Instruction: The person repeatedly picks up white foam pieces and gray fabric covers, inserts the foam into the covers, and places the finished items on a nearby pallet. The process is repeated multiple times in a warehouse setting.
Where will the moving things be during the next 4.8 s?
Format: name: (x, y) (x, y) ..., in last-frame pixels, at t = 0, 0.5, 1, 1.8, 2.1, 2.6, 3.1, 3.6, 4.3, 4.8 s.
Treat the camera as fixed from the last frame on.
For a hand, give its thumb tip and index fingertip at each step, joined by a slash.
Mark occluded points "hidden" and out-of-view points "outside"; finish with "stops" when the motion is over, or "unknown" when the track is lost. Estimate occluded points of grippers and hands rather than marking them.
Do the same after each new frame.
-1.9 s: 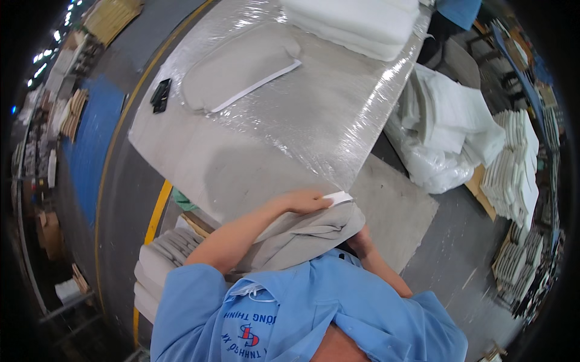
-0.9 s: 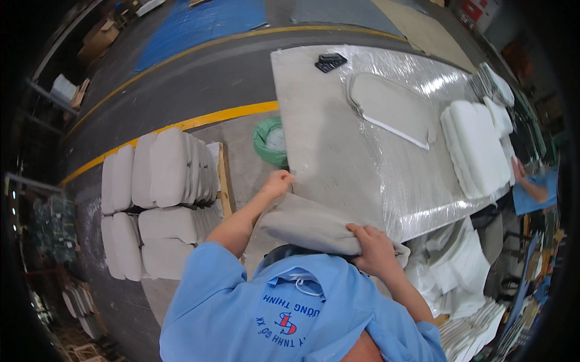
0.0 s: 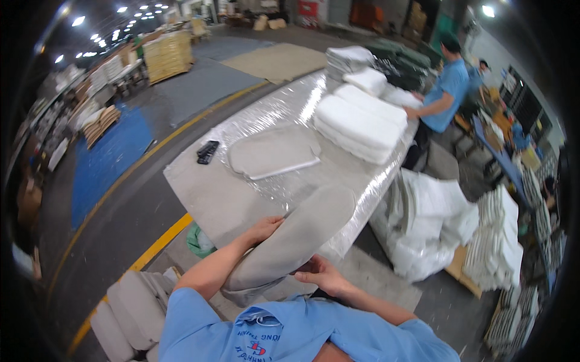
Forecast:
gray fabric-covered cushion: (292, 243) (296, 281) (304, 287) (297, 277) (295, 267) (314, 279) (328, 286) (312, 284) (313, 268) (317, 276)
left hand: (288, 219)/(292, 225) (300, 257)/(296, 264) (313, 258)/(306, 260) (308, 247)/(307, 254) (305, 234)/(308, 244) (326, 250)/(318, 256) (335, 254)/(327, 260) (334, 246)/(328, 250) (320, 241)/(316, 247) (336, 244)/(327, 247)
right hand: (297, 274)/(293, 257) (350, 243)/(348, 244) (335, 259)/(337, 258) (341, 232)/(337, 232) (340, 249)/(333, 249) (358, 257)/(345, 253) (352, 265)/(336, 266) (330, 271)/(317, 276) (337, 264)/(331, 267) (310, 280)/(318, 269)

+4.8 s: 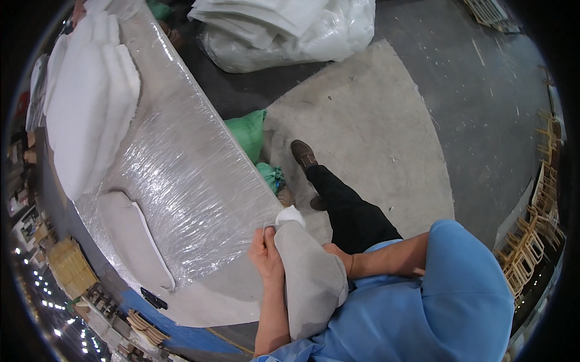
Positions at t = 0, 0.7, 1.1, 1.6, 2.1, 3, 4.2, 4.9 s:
gray fabric-covered cushion: (310, 276) (316, 277) (325, 277) (331, 263) (329, 259) (317, 271) (302, 269) (285, 255)
left hand: (270, 226)/(271, 239) (283, 230)/(280, 230) (297, 221)/(291, 229) (295, 208)/(289, 210) (293, 207)/(287, 212) (277, 217)/(278, 208) (266, 221)/(274, 212) outside
right hand: (311, 273)/(299, 250) (296, 215)/(294, 207) (308, 217)/(313, 215) (303, 197)/(312, 199) (299, 198)/(306, 201) (297, 218)/(296, 221) (295, 187)/(294, 215) (273, 152)/(275, 173)

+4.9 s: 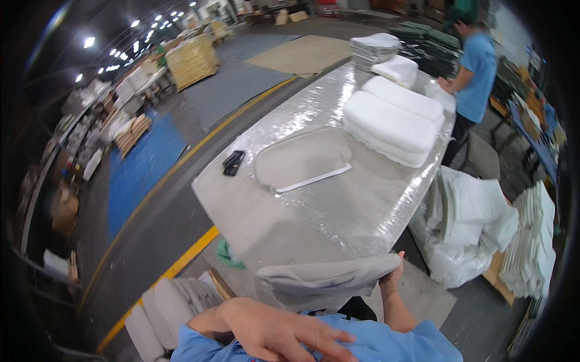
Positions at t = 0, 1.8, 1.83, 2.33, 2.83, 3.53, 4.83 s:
gray fabric-covered cushion: (324, 281) (310, 294) (308, 293) (316, 245) (294, 262) (324, 290) (331, 291)
left hand: outside/(347, 351) (309, 291)/(305, 278) (306, 292)/(303, 279) (289, 260)/(293, 252) (303, 253)/(313, 259) (353, 262)/(352, 263) (374, 285)/(368, 281)
right hand: (404, 249)/(391, 255) (356, 297)/(348, 272) (354, 296)/(347, 271) (344, 266)/(350, 250) (350, 262)/(357, 252) (352, 292)/(350, 286) (364, 289)/(354, 288)

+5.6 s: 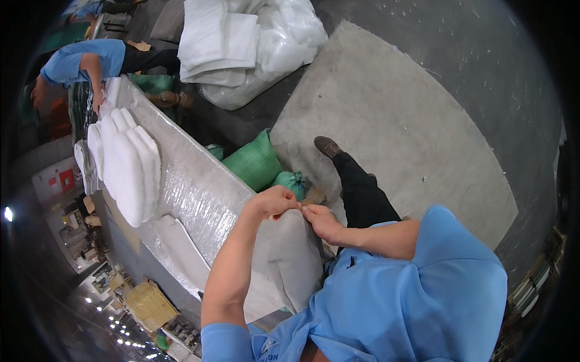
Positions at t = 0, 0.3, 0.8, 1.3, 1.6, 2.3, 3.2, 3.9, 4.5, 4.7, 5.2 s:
gray fabric-covered cushion: (292, 260) (299, 251) (306, 247) (330, 238) (340, 238) (310, 251) (325, 253) (334, 249) (310, 260) (295, 255) (287, 245)
left hand: (301, 206)/(290, 211) (302, 192)/(296, 199) (299, 191)/(296, 200) (315, 189)/(316, 195) (317, 193)/(316, 196) (273, 206)/(279, 200) (308, 259)/(306, 240) (316, 246)/(311, 233) (291, 262)/(298, 261) (277, 267)/(285, 266) (269, 266)/(275, 264)
right hand: (300, 207)/(299, 219) (307, 197)/(303, 209) (302, 195)/(299, 204) (319, 194)/(316, 200) (325, 199)/(323, 203) (300, 206)/(301, 216) (307, 196)/(315, 209) (304, 209)/(312, 209) (264, 241)/(267, 234) (256, 240)/(259, 233) (248, 234)/(250, 227)

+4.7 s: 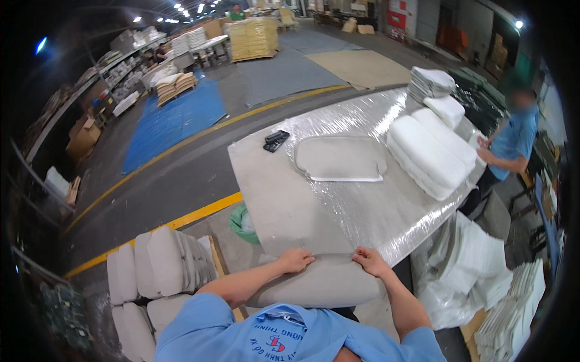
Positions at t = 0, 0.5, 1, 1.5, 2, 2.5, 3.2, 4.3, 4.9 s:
gray fabric-covered cushion: (317, 282) (323, 275) (320, 275) (311, 284) (311, 278) (291, 275) (314, 256) (315, 299) (315, 288)
left hand: (311, 262)/(304, 264) (311, 252)/(307, 254) (308, 253)/(303, 255) (280, 263)/(275, 269) (280, 258)/(276, 259) (245, 254)/(259, 262) (318, 228)/(320, 236) (306, 263)/(303, 265) (263, 278)/(257, 270)
right hand: (347, 259)/(347, 260) (343, 243)/(346, 246) (340, 243)/(344, 245) (340, 254)/(346, 258) (338, 254)/(341, 246) (319, 287)/(311, 269) (366, 244)/(378, 235) (341, 266)/(346, 269) (357, 277)/(374, 270)

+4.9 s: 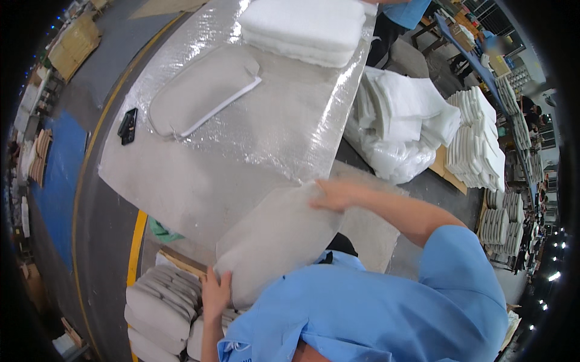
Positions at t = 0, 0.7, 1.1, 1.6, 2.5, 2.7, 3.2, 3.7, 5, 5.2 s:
gray fabric-covered cushion: (276, 240) (284, 243) (279, 239) (259, 230) (257, 203) (268, 203) (292, 202) (294, 200) (281, 201) (280, 192)
left hand: (225, 269)/(214, 263) (220, 266)/(224, 273) (216, 252)/(224, 261) (200, 259)/(216, 259) (253, 279)/(215, 247) (273, 274)/(252, 240) (293, 156)/(285, 128) (301, 123)/(306, 116) (281, 131)/(282, 130) (285, 119)/(286, 118)
right hand: (308, 201)/(320, 178) (305, 195)/(320, 197) (300, 179)/(304, 183) (316, 155)/(296, 174) (310, 105)/(288, 109) (295, 112)/(292, 102) (308, 138)/(318, 116) (305, 133)/(309, 143) (288, 116)/(274, 124) (301, 113)/(285, 116)

